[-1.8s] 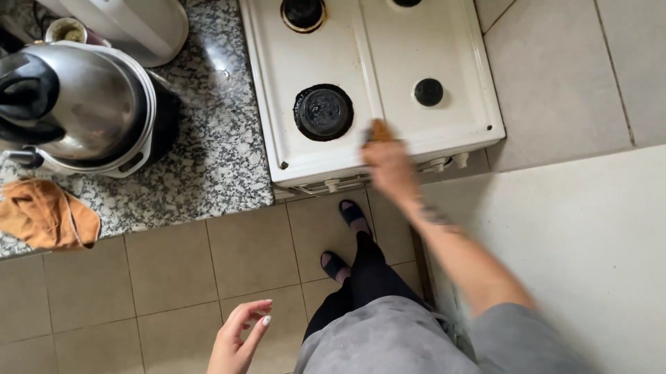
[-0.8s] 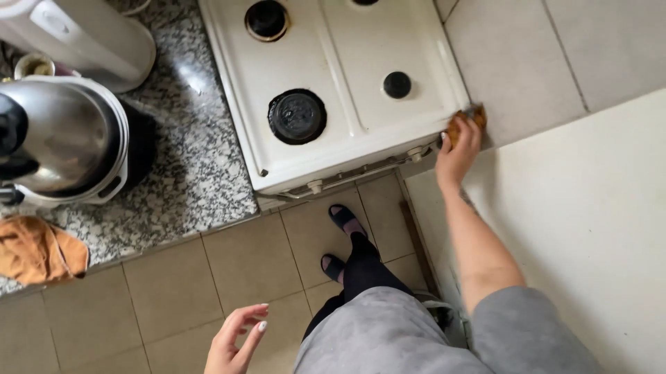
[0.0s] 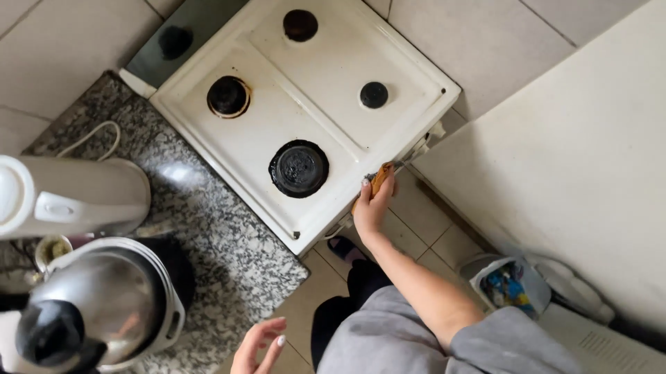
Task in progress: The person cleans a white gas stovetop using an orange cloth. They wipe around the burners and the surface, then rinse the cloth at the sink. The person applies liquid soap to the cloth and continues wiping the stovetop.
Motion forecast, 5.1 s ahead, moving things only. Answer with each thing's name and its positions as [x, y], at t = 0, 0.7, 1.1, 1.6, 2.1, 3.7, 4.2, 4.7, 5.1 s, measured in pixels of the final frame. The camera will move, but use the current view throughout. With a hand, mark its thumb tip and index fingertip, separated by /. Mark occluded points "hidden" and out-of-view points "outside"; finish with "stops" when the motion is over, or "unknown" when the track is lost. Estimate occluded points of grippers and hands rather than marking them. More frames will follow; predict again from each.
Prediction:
orange cleaning cloth: [379, 180] [338, 220] [316, 252] [315, 259] [322, 255] hidden [355, 255] [241, 261] [144, 129]
left hand: [282, 343]/[283, 329] outside/[197, 373] outside outside/[209, 372] outside/[202, 370] unknown
right hand: [373, 179]/[396, 166] [330, 220]/[343, 211] [314, 249]/[316, 248] [317, 253]/[317, 251] [323, 250]/[324, 247] [425, 137]/[429, 135] [356, 248]/[363, 246] [228, 292]/[214, 274] [142, 158]/[125, 144]

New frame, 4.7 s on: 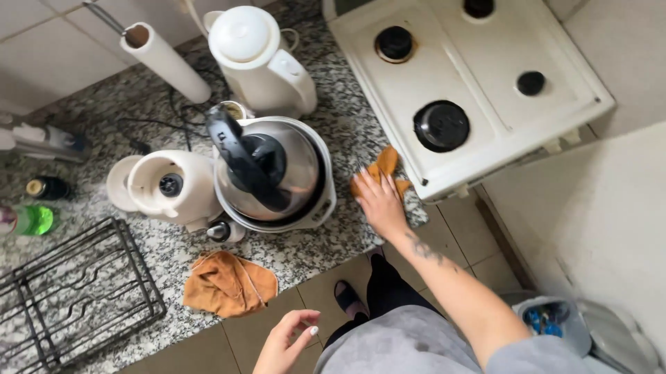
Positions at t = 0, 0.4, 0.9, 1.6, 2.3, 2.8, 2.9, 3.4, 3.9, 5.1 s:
orange cleaning cloth: [383, 172] [324, 35] [346, 165] [356, 71] [338, 139] [303, 243] [307, 243] [326, 238] [388, 226] outside
left hand: [314, 327]/[320, 316] [309, 294]/[310, 287] [322, 247]/[327, 245] [326, 311]/[326, 299] outside/[328, 370] outside/[332, 373] outside/[334, 373] outside outside outside
right hand: [358, 198]/[355, 176] [309, 60]/[302, 43] [340, 202]/[330, 192] [344, 87]/[345, 65] [331, 167]/[323, 147] [300, 264]/[281, 252] [309, 273]/[291, 257] [314, 268]/[303, 248] [381, 212]/[385, 200] outside

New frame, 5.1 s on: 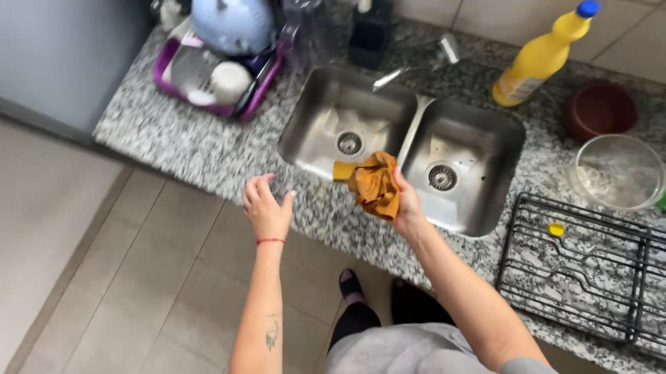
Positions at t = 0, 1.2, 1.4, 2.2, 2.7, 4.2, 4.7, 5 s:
orange cleaning cloth: [376, 185] [360, 94] [353, 80] [391, 81] [379, 86] [377, 90] [405, 89] [426, 89]
left hand: [291, 197]/[272, 178] [375, 102]/[366, 110] [356, 95]/[361, 95] [377, 110]/[377, 107] [380, 101]/[376, 103] [386, 107]/[374, 102] [374, 99]/[371, 103] [368, 82]/[375, 68]
right hand: [396, 171]/[374, 170] [410, 73]/[425, 63] [354, 98]/[359, 98] [371, 112]/[373, 103] [372, 110]/[380, 98] [342, 133]/[352, 124] [362, 116]/[365, 117] [361, 98]/[368, 96]

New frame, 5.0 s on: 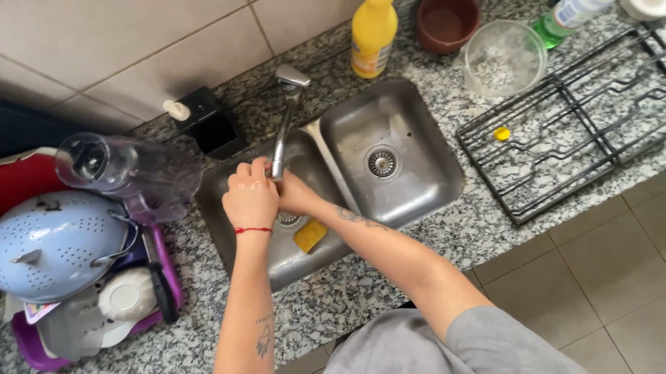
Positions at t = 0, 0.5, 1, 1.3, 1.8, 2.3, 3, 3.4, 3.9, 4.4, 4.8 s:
orange cleaning cloth: [336, 159] [378, 137] [312, 250] [325, 240] [325, 240] [385, 125] [359, 132] [389, 107] [340, 140] [382, 211] [379, 106]
chrome swivel faucet: [283, 133] [343, 96] stops
round metal sink strainer: [382, 162] [382, 162] [378, 161] [375, 146] [295, 211] [288, 216] stops
left hand: [268, 183]/[261, 166] [368, 139]/[366, 131] [304, 245]/[303, 248] [317, 220]/[318, 216] [299, 216]/[292, 223] [302, 228]/[298, 225] [311, 251]/[311, 255] stops
right hand: [272, 193]/[275, 183] [381, 154]/[382, 130] [379, 140]/[384, 153] [369, 134]/[378, 134] [301, 202]/[300, 195] [395, 133]/[399, 115] [369, 132]/[364, 127] [390, 123]/[391, 112] [351, 146]/[339, 135] [397, 208]/[380, 207] [377, 116]/[377, 100]

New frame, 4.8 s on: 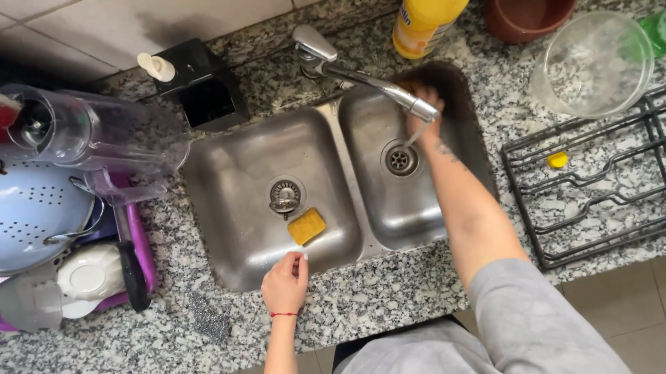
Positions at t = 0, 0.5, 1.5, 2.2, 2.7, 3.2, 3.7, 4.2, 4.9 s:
orange cleaning cloth: [411, 92] [429, 102] [346, 130] [395, 227] [399, 198] [445, 73] [440, 224] [398, 214] [460, 160]
right hand: [406, 104]/[410, 84] [413, 122]/[430, 103] [354, 142]/[348, 122] [399, 214]/[385, 223] [394, 206]/[392, 206] [435, 94]/[435, 97] [427, 225]/[440, 222] [407, 216]/[397, 210] [448, 190]/[433, 175]

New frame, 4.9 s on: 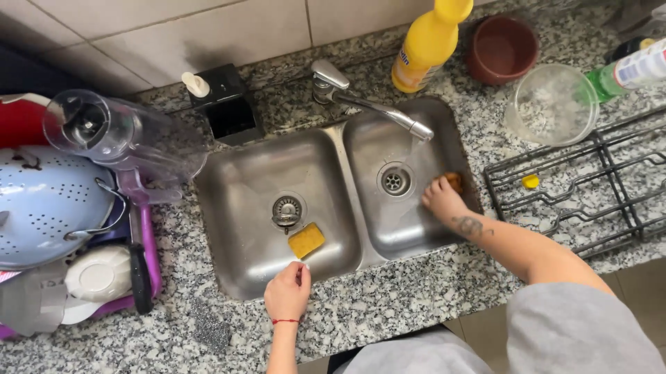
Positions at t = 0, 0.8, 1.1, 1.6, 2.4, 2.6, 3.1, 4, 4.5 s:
orange cleaning cloth: [450, 184] [363, 161] [393, 162] [421, 146] [410, 153] [407, 157] hidden hidden [229, 274]
left hand: [304, 267]/[306, 275] [302, 266]/[304, 273] [334, 236]/[332, 227] [418, 114]/[425, 125] [407, 145]/[407, 153] [406, 145]/[399, 151] [429, 164]/[403, 162] [280, 154]/[281, 180] [230, 267]/[218, 261]
right hand: [439, 211]/[426, 196] [364, 171]/[361, 164] [408, 166]/[391, 157] [403, 145]/[409, 140] [427, 125]/[413, 134] [424, 130]/[414, 128] [381, 194]/[362, 166] [303, 199]/[307, 200] [291, 219]/[302, 227]

